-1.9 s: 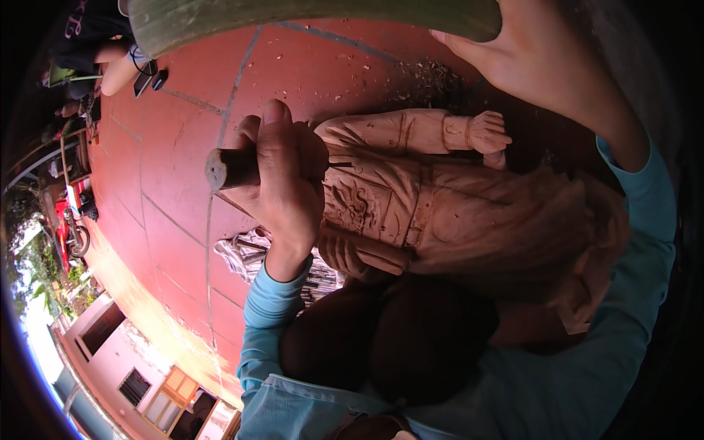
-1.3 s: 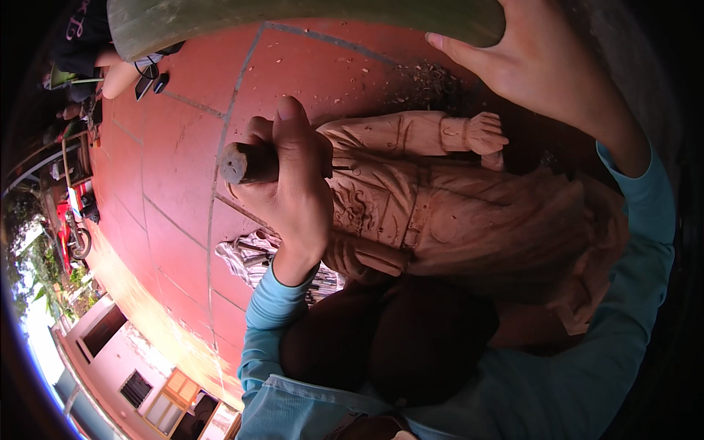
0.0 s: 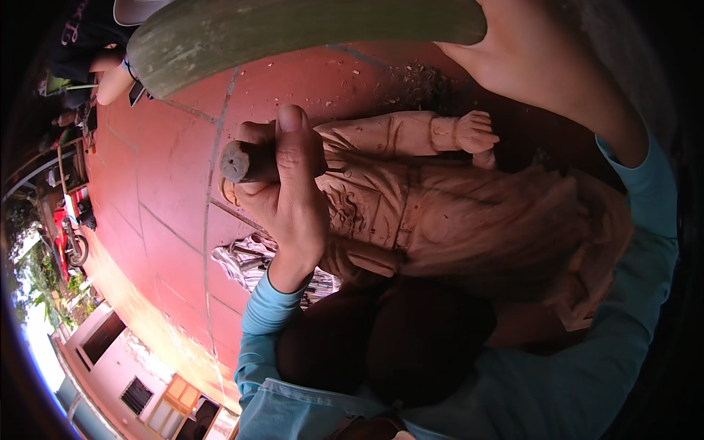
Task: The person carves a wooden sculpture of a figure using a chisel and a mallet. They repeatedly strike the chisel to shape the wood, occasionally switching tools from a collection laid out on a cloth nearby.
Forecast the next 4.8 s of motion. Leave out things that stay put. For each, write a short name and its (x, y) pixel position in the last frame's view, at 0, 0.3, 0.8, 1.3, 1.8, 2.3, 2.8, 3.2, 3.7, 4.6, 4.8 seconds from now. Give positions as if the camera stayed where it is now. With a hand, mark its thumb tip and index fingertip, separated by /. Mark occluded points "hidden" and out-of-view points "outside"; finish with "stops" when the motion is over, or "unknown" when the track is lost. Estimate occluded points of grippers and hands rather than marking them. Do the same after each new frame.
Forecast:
chisel with dark wooden handle: (277, 164) (283, 140) (278, 129) (289, 122) (309, 106) (315, 114) (309, 109) (318, 105) (324, 109) (321, 110) (332, 106)
green club-shaped mallet: (319, 22) hidden hidden hidden hidden (474, 1) (462, 8) hidden hidden hidden hidden
left hand: (288, 108)/(292, 147) (295, 83)/(284, 135) (285, 73)/(283, 112) (290, 58)/(286, 105) (322, 42)/(306, 75) (256, 31)/(267, 58) (279, 35)/(288, 40) (294, 29)/(310, 29) (314, 37)/(327, 33) (322, 42)/(318, 53) (331, 36)/(325, 53)
right hand: (453, 27)/outside outside outside outside outside (438, 11)/outside (431, 22)/outside (427, 10)/outside outside (436, 16)/outside outside

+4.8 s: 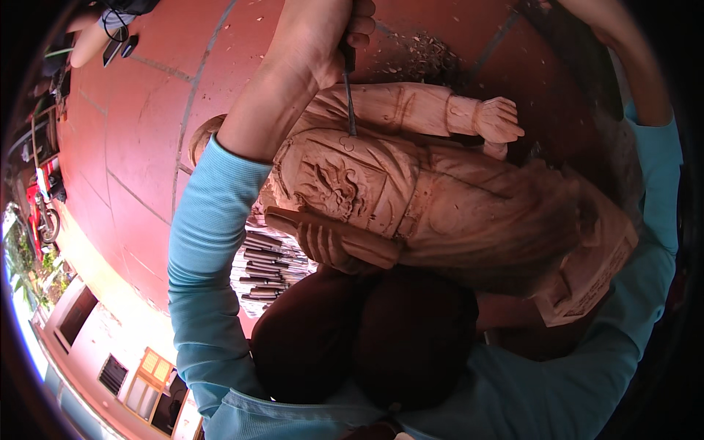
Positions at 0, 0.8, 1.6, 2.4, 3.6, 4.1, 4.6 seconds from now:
chisel with dark wooden handle: (347, 59) (355, 55) (379, 56) (483, 72) (440, 91) (433, 82) (417, 65)
green club-shaped mallet: hidden (581, 50) (590, 47) (589, 16) (619, 52) (624, 35) hidden
left hand: outside outside outside (573, 88)/(544, 45) (537, 60)/(494, 10) (503, 40)/outside (478, 17)/outside
right hand: outside outside outside (566, 49)/(565, 22) (583, 86)/(589, 37) (588, 62)/(591, 11) (594, 46)/outside

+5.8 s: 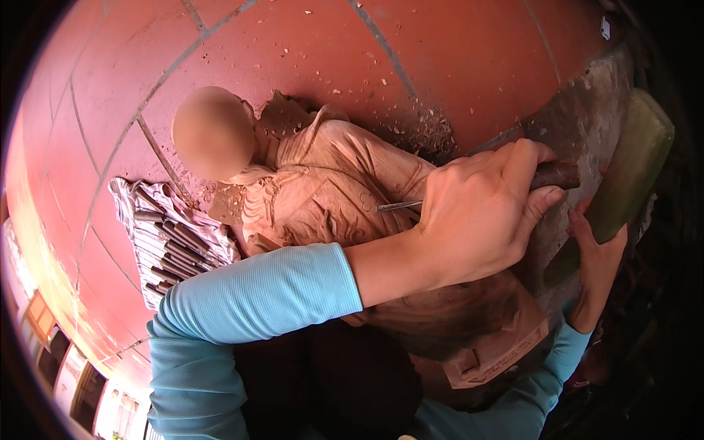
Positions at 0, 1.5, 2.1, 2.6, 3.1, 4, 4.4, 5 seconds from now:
chisel with dark wooden handle: (479, 190) (470, 257) (475, 236) (474, 248) (468, 254) (474, 256) (476, 244) (468, 264)
green club-shaped mallet: (618, 187) (607, 254) (622, 285) (634, 314) (623, 286) (643, 326) (638, 313) (619, 319)
left hand: (549, 191)/(534, 164) (527, 322)/(550, 271) (539, 296)/(560, 227) (541, 314)/(562, 241) (531, 320)/(552, 248) (526, 312)/(557, 265) (531, 291)/(557, 238) (509, 305)/(515, 272)
right hand: (571, 213)/(594, 174) (554, 261)/(573, 249) (577, 268)/(614, 238) (605, 286)/(647, 254) (589, 290)/(609, 266) (618, 283)/(662, 262) (601, 274)/(652, 251) (572, 270)/(614, 252)

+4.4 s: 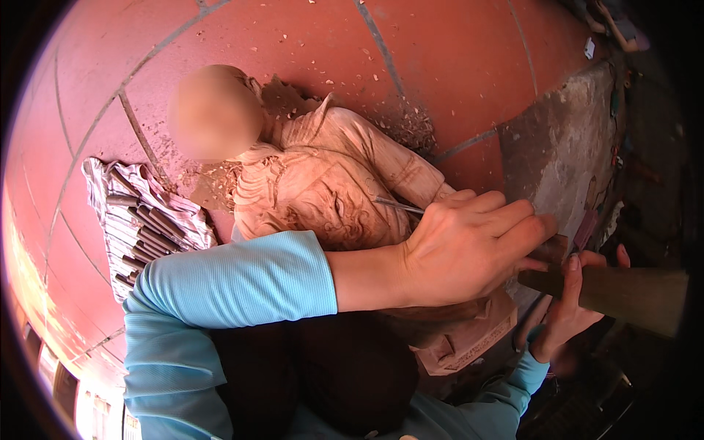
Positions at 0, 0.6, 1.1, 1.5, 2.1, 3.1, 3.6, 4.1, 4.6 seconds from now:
chisel with dark wooden handle: (471, 227) (464, 245) (472, 230) (467, 231) (468, 212) (346, 122) (313, 125) (308, 127) (328, 162)
green club-shaped mallet: (611, 291) (593, 296) (590, 286) (588, 284) (579, 228) (494, 154) (492, 146) (492, 141) (576, 96)
left hand: (519, 268)/(542, 221) (500, 281)/(506, 251) (511, 276)/(543, 252) (504, 267)/(541, 236) (518, 237)/(540, 200) (394, 135)/(367, 97) (358, 157)/(347, 128) (350, 160)/(342, 122) (352, 183)/(372, 155)
right hand: (574, 258)/(619, 240) (547, 256)/(585, 240) (536, 259)/(574, 238) (538, 257)/(575, 237) (548, 242)/(578, 225) (491, 180)/(515, 159) (480, 176)/(503, 156) (480, 174)/(504, 153) (555, 174)/(597, 123)

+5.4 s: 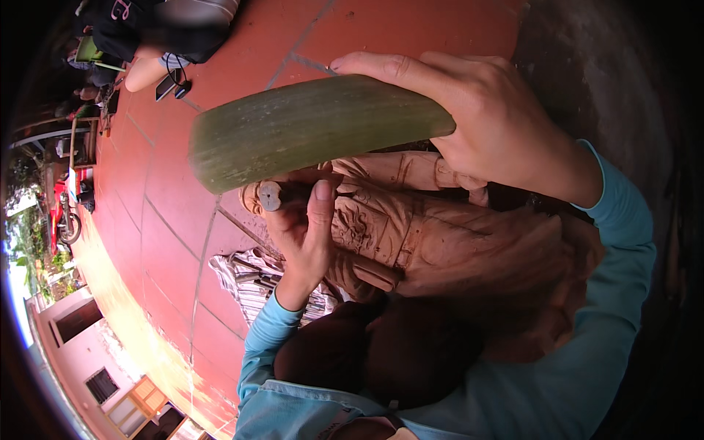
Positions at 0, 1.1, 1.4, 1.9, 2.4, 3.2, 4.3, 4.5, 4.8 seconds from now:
chisel with dark wooden handle: (299, 197) (276, 147) (300, 145) (302, 142) (342, 124) (325, 128) (339, 125) (347, 119) (325, 121)
green club-shaped mallet: (324, 123) (428, 58) (421, 64) (452, 59) (496, 41) (477, 53) (472, 50) (452, 60) (452, 84)
left hand: (319, 184)/(308, 177) (255, 101)/(269, 153) (282, 100)/(284, 100) (296, 97)/(298, 84) (362, 91)/(355, 77) (327, 74)/(323, 81) (359, 85)/(347, 109) (373, 78)/(363, 102) (309, 66)/(323, 80)
right hand: (427, 115)/(357, 69) (435, 78)/(409, 28) (431, 88)/(401, 33) (441, 74)/(419, 18) (464, 50)/(436, 4) (450, 60)/outside (453, 53)/outside (462, 70)/(438, 25) (454, 116)/(459, 83)

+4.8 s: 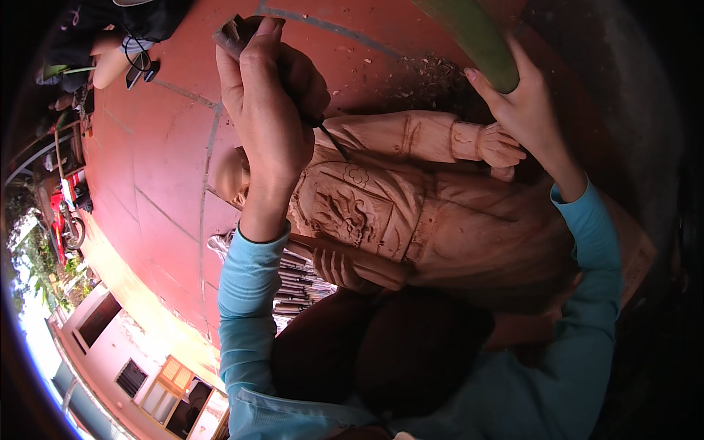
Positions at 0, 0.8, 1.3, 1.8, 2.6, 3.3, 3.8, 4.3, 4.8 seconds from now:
chisel with dark wooden handle: (293, 92) (300, 91) (338, 80) (342, 82) (374, 88) (317, 93) (337, 85) (348, 87) (408, 76)
green club-shaped mallet: (468, 29) (450, 36) hidden hidden (499, 28) (492, 53) (485, 57) (484, 58) (538, 49)
left hand: (257, 19)/(283, 34) (284, 23)/(302, 13) (356, 15)/(360, 15) (355, 11)/(361, 11) (389, 25)/(394, 28) (277, 15)/(306, 9) (324, 11)/(337, 0) (347, 14)/(365, 6) (444, 56)/(442, 41)
right hand: (471, 70)/(477, 28) (463, 75)/(467, 31) outside outside (488, 47)/outside (476, 75)/(484, 30) (473, 76)/(480, 31) (472, 76)/(480, 30) (493, 50)/(510, 9)

